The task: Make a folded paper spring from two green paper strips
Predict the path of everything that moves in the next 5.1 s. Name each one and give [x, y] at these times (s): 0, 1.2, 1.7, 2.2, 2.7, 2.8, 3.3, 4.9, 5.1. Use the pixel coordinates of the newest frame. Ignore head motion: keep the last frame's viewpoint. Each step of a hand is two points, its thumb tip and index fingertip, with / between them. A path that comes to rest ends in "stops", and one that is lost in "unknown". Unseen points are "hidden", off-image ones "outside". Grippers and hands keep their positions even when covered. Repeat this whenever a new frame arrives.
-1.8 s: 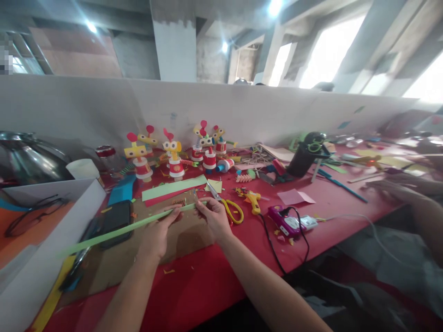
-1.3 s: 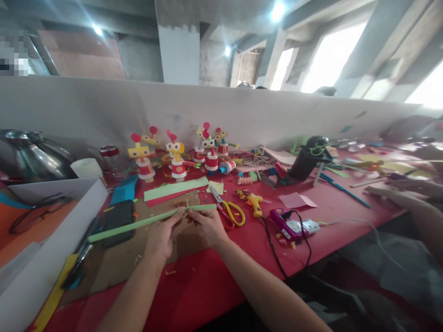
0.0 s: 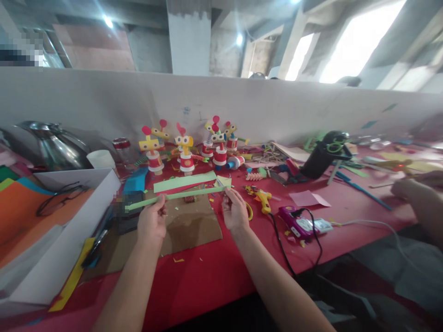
narrow green paper strip: [180, 195] [198, 194] [192, 184] [176, 199] [181, 192] [182, 187] [192, 202] [181, 200] [181, 200]
left hand: [167, 195]/[162, 198] [168, 196]/[162, 200] [157, 191]/[162, 189] [175, 197]/[171, 197] [147, 202]/[139, 199] [146, 203]/[138, 198] [158, 202]/[156, 198] [194, 216]/[195, 205] [194, 215]/[195, 206]
right hand: [226, 189]/[228, 191] [221, 192]/[225, 193] [223, 190]/[226, 195] [223, 192]/[225, 197] [237, 187]/[235, 189] [230, 195]/[231, 192] [233, 207]/[233, 203] [190, 173]/[190, 175] [198, 188]/[198, 190]

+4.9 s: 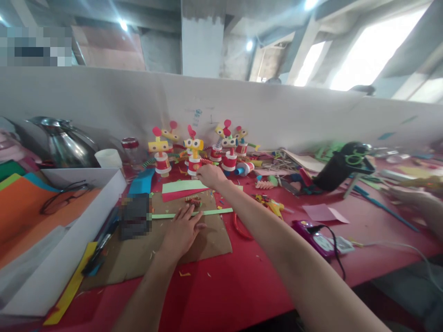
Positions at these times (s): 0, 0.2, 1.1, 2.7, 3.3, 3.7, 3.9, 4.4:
red paper strip: [187, 194] [187, 193] [208, 173] [186, 217] [188, 221] [189, 221] [189, 219] [180, 203]
right hand: [200, 178]/[199, 179] [207, 194]/[206, 196] [211, 172]/[208, 163] [219, 218]/[217, 218] [221, 230]/[219, 232] [225, 231]/[219, 225] [216, 224]/[215, 207] [206, 210]/[204, 192]

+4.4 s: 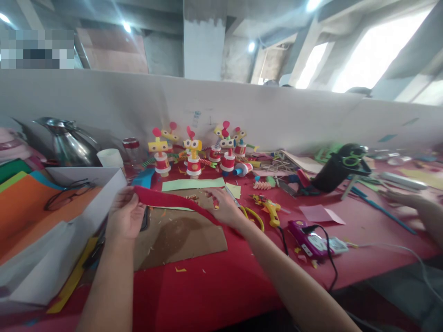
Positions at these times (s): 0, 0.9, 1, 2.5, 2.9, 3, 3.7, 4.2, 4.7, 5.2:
wide green paper strip: [193, 184] [193, 184] [193, 184] [190, 186] [188, 178] [190, 176] [184, 231] [182, 230] [179, 239] [187, 245]
red paper strip: [177, 201] [186, 190] [190, 188] [193, 195] stops
left hand: [142, 194]/[132, 190] [160, 196]/[153, 184] [161, 198]/[156, 187] [190, 219]/[191, 212] [193, 219]/[193, 210] [188, 215]/[190, 209] [171, 222]/[175, 216] [163, 226]/[168, 223] [166, 234]/[173, 230] [179, 239]/[182, 234]
right hand: [203, 208]/[202, 191] [212, 188]/[211, 185] [212, 187]/[211, 185] [200, 184]/[200, 182] [204, 181]/[200, 179] [205, 177]/[200, 174] [201, 226]/[198, 215] [221, 240]/[209, 227] [218, 237]/[208, 231] [218, 244]/[211, 244]

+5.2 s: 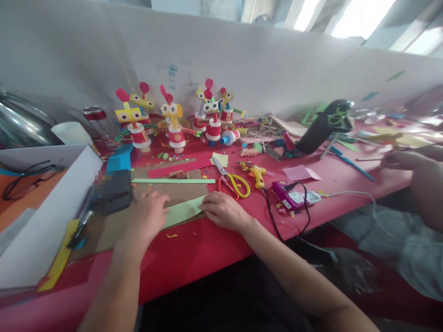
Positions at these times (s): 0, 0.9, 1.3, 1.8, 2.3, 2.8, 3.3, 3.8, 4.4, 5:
wide green paper strip: [173, 214] [152, 219] [145, 223] [143, 223] [141, 224] [141, 224] [163, 216] [157, 218] stops
left hand: [167, 210]/[170, 205] [176, 224]/[175, 218] [178, 213]/[177, 217] [179, 214]/[176, 218] [178, 213]/[176, 219] [178, 214]/[175, 218] [159, 221]/[156, 226] [129, 229]/[125, 238] [113, 235]/[113, 242] unknown
right hand: [206, 209]/[199, 210] [203, 207]/[201, 211] [203, 205]/[203, 207] [205, 205]/[204, 205] [209, 204]/[205, 206] [198, 221]/[187, 214] [187, 235]/[181, 216] stops

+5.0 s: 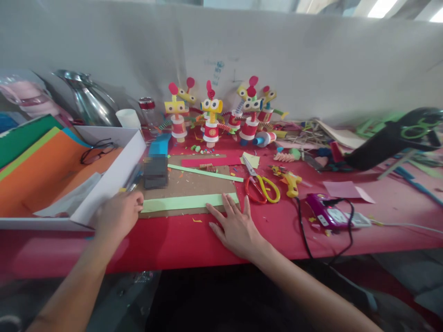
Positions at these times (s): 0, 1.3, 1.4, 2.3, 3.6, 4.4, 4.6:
wide green paper strip: [186, 202] [189, 202] [189, 202] [188, 201] [200, 186] [218, 194] [204, 186]
right hand: [212, 223]/[209, 204] [212, 223]/[208, 204] [212, 223]/[209, 204] [212, 223]/[209, 204] [178, 200]/[181, 196] [180, 200]/[180, 199] [186, 195]/[185, 198]

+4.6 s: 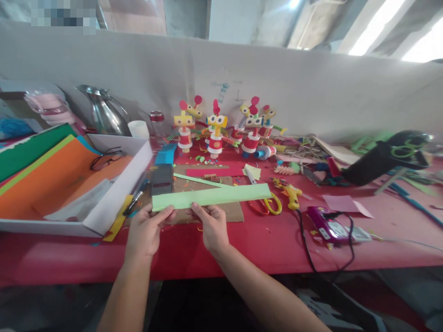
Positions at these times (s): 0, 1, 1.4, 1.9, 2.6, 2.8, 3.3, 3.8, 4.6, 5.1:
wide green paper strip: [211, 196] [194, 210] [201, 215] [209, 213] [185, 214] [187, 214] [186, 216] [185, 216] [203, 216] [198, 216]
left hand: [173, 207]/[167, 202] [154, 210]/[147, 203] [202, 234]/[208, 217] [204, 214]/[209, 206] [207, 216]/[213, 213] [209, 218]/[216, 212] [212, 219]/[215, 215] [214, 219]/[214, 219] [198, 220]/[204, 218] [191, 220]/[198, 217]
right hand: [194, 203]/[193, 206] [242, 213]/[242, 204] [242, 216]/[234, 212] [238, 213]/[234, 206] [238, 211]/[229, 210] [239, 214]/[230, 213] [241, 216]/[231, 213] [231, 221]/[219, 211] [225, 226]/[215, 212] [225, 226]/[216, 213]

